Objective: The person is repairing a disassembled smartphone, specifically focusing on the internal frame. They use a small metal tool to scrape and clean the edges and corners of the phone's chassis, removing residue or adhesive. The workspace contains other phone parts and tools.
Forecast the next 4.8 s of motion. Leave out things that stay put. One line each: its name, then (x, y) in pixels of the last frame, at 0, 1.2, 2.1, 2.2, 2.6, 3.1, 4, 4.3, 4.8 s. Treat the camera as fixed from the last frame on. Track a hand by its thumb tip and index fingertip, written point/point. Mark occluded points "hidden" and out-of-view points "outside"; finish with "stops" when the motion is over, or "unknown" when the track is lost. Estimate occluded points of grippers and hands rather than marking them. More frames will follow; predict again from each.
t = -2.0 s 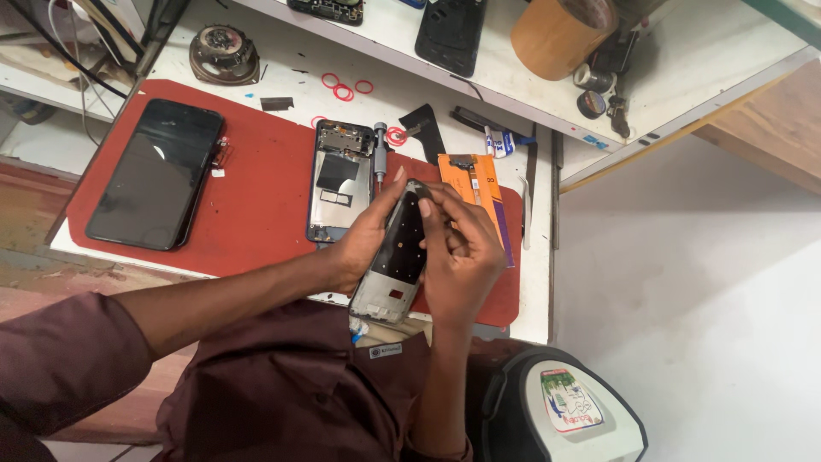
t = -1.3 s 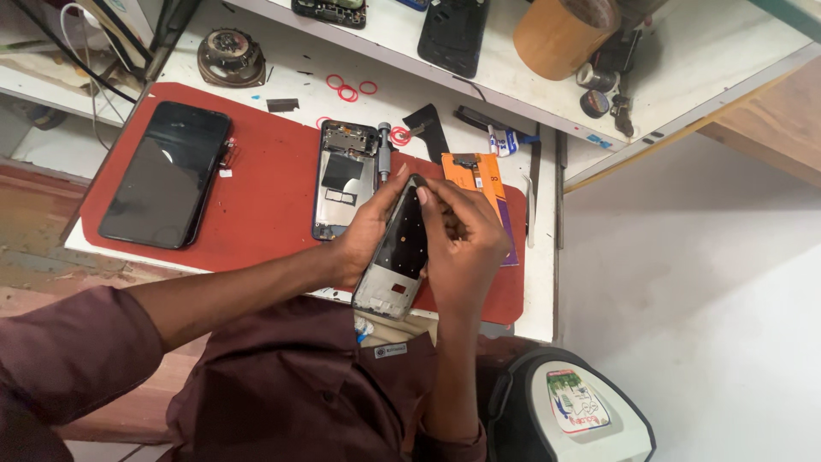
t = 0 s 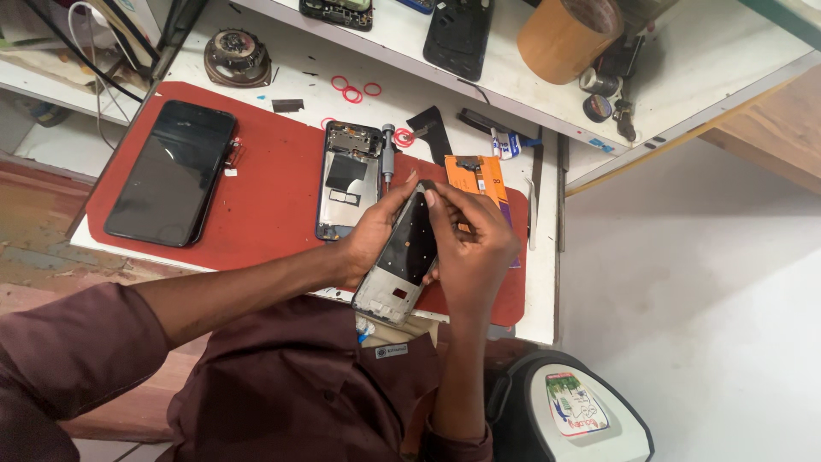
small metal scraper blade: (426, 187) (414, 207) (388, 238) (408, 227) (399, 229) (387, 244) (423, 201) (425, 196) (428, 193)
left hand: (411, 172)/(451, 228) (417, 169)/(460, 202) (408, 169)/(457, 204) (410, 177)/(452, 210) (410, 179)/(457, 212) (412, 173)/(464, 207) (412, 189)/(453, 200) (411, 186)/(449, 210) (410, 189)/(449, 212)
right hand: (431, 195)/(441, 180) (417, 217)/(424, 200) (395, 245)/(398, 225) (411, 236)/(414, 217) (405, 240)/(408, 219) (396, 252)/(400, 230) (427, 213)/(437, 198) (428, 205)/(438, 190) (431, 201)/(441, 188)

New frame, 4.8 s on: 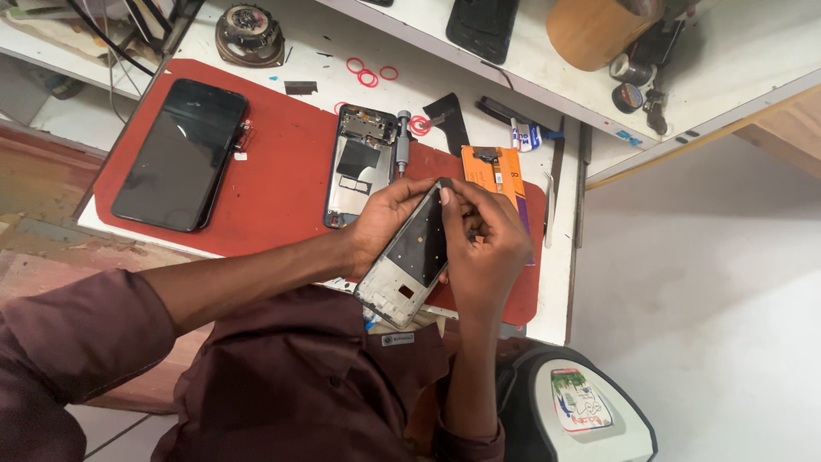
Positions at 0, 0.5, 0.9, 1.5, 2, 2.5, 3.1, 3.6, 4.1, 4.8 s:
black and silver phone frame: (410, 254) (407, 257) (394, 261) (402, 256) stops
small metal scraper blade: (444, 185) (434, 187) (435, 189) (435, 191) (428, 196) (418, 204) (430, 199) (426, 201) (433, 199) (421, 209)
right hand: (447, 194)/(458, 180) (437, 196)/(446, 179) (393, 221)/(401, 200) (440, 200)/(448, 184) (432, 208)/(440, 189) (425, 213)/(430, 194) (433, 210)/(443, 192) (430, 210)/(437, 192) (437, 210)/(447, 193) (425, 219)/(432, 200)

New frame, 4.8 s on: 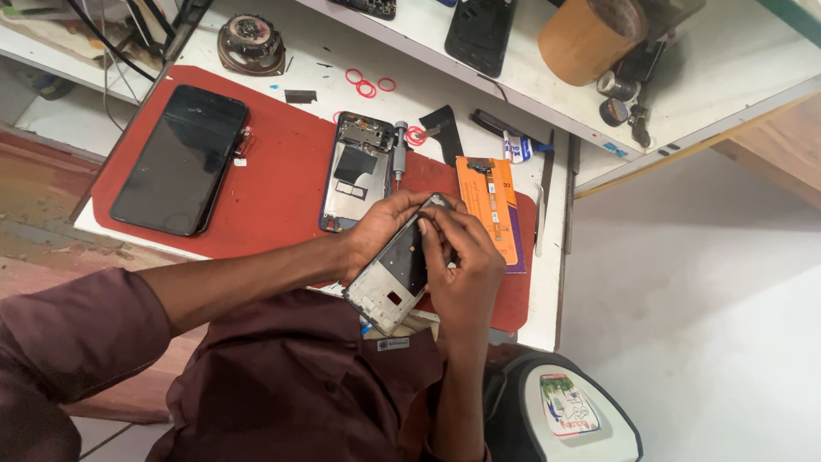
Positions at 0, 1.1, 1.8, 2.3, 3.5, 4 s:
small metal scraper blade: (421, 216) (423, 215) (433, 214) (417, 224) (406, 224) (410, 225)

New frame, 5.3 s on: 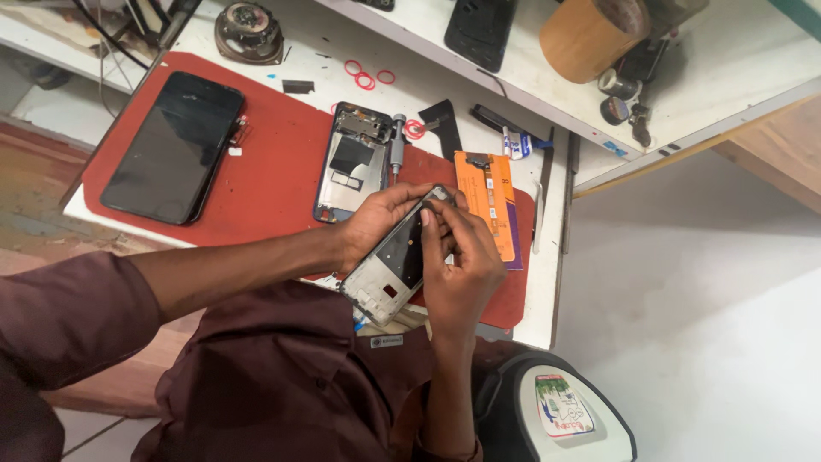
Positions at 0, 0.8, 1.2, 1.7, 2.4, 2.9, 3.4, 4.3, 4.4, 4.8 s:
small metal scraper blade: (425, 205) (406, 217) (397, 222) (398, 226) (415, 213) (417, 208) (422, 205) (404, 218) (418, 207) (385, 230)
right hand: (427, 214)/(437, 200) (411, 229)/(416, 213) (402, 233)/(408, 219) (405, 234)/(412, 218) (417, 225)/(428, 210) (421, 218)/(431, 205) (425, 214)/(435, 201) (411, 226)/(417, 212) (420, 217)/(430, 203) (395, 239)/(401, 224)

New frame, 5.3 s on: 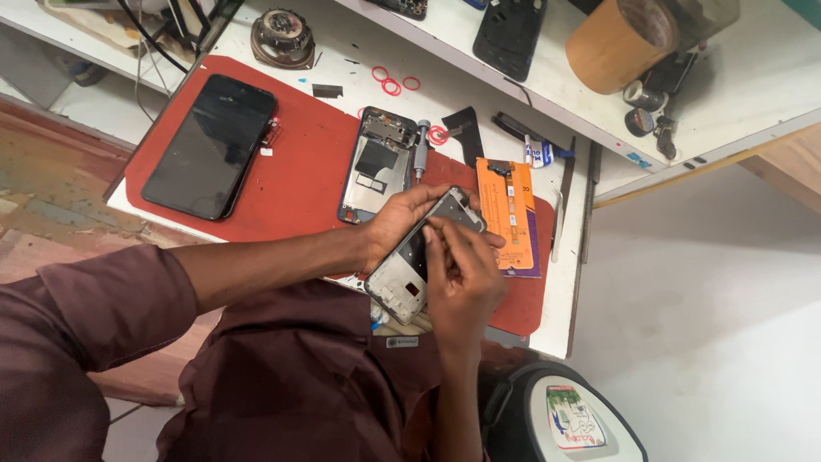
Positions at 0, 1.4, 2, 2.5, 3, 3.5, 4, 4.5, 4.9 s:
black and silver phone frame: (419, 255) (420, 256) (416, 258) (430, 251) (478, 240) (490, 232) (475, 231) (464, 225) (462, 221)
small metal scraper blade: (426, 223) (425, 228) (414, 236) (451, 246) (497, 259) (505, 265) (496, 271) (496, 264) (468, 264)
left hand: (441, 190)/(471, 209) (446, 189)/(478, 213) (443, 186)/(476, 213) (451, 184)/(483, 209) (466, 191)/(528, 213) (465, 199)/(512, 160) (460, 189)/(490, 120) (451, 180)/(474, 136) (442, 187)/(474, 139)
right hand: (428, 232)/(439, 217) (430, 240)/(439, 225) (421, 243)/(427, 227) (433, 263)/(442, 252) (496, 270)/(509, 265) (506, 271)/(518, 271) (495, 272)/(513, 273) (494, 271)/(511, 271) (467, 268)/(483, 271)

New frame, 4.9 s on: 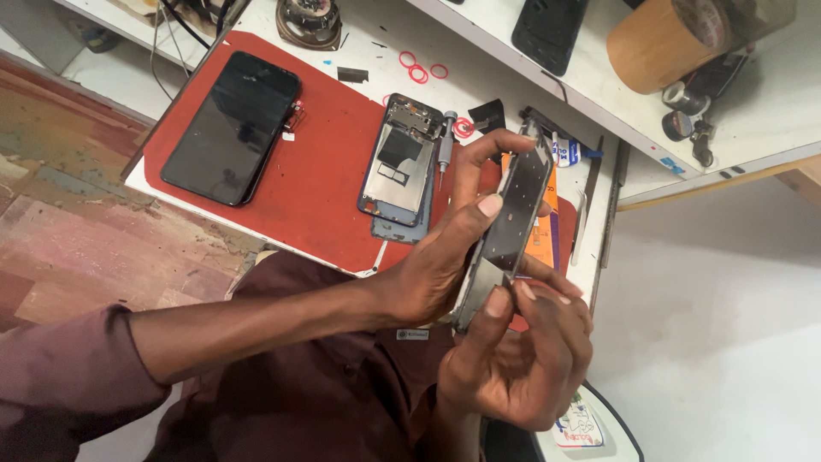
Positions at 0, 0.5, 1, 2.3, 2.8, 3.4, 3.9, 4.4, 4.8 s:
black and silver phone frame: (505, 237) (509, 238) (504, 257) (490, 267) (489, 268) (490, 271) (462, 273) stops
small metal scraper blade: (508, 284) (577, 281) (515, 243) (507, 235) (505, 236) (502, 240) (475, 244) (458, 248) (466, 247)
left hand: (489, 200)/(524, 146) (489, 198)/(537, 137) (492, 218)/(546, 180) (485, 210)/(545, 190) (488, 217)/(541, 191) (491, 223)/(542, 194) (470, 229)/(509, 209) (461, 228)/(495, 210) (458, 225)/(493, 210)
right hand: (507, 288)/(524, 293) (570, 289)/(590, 294) (515, 256)/(544, 245) (508, 250)/(531, 236) (505, 247)/(527, 234) (503, 249)/(524, 236) (477, 253)/(489, 241) (464, 257)/(476, 239) (469, 257)/(478, 240)

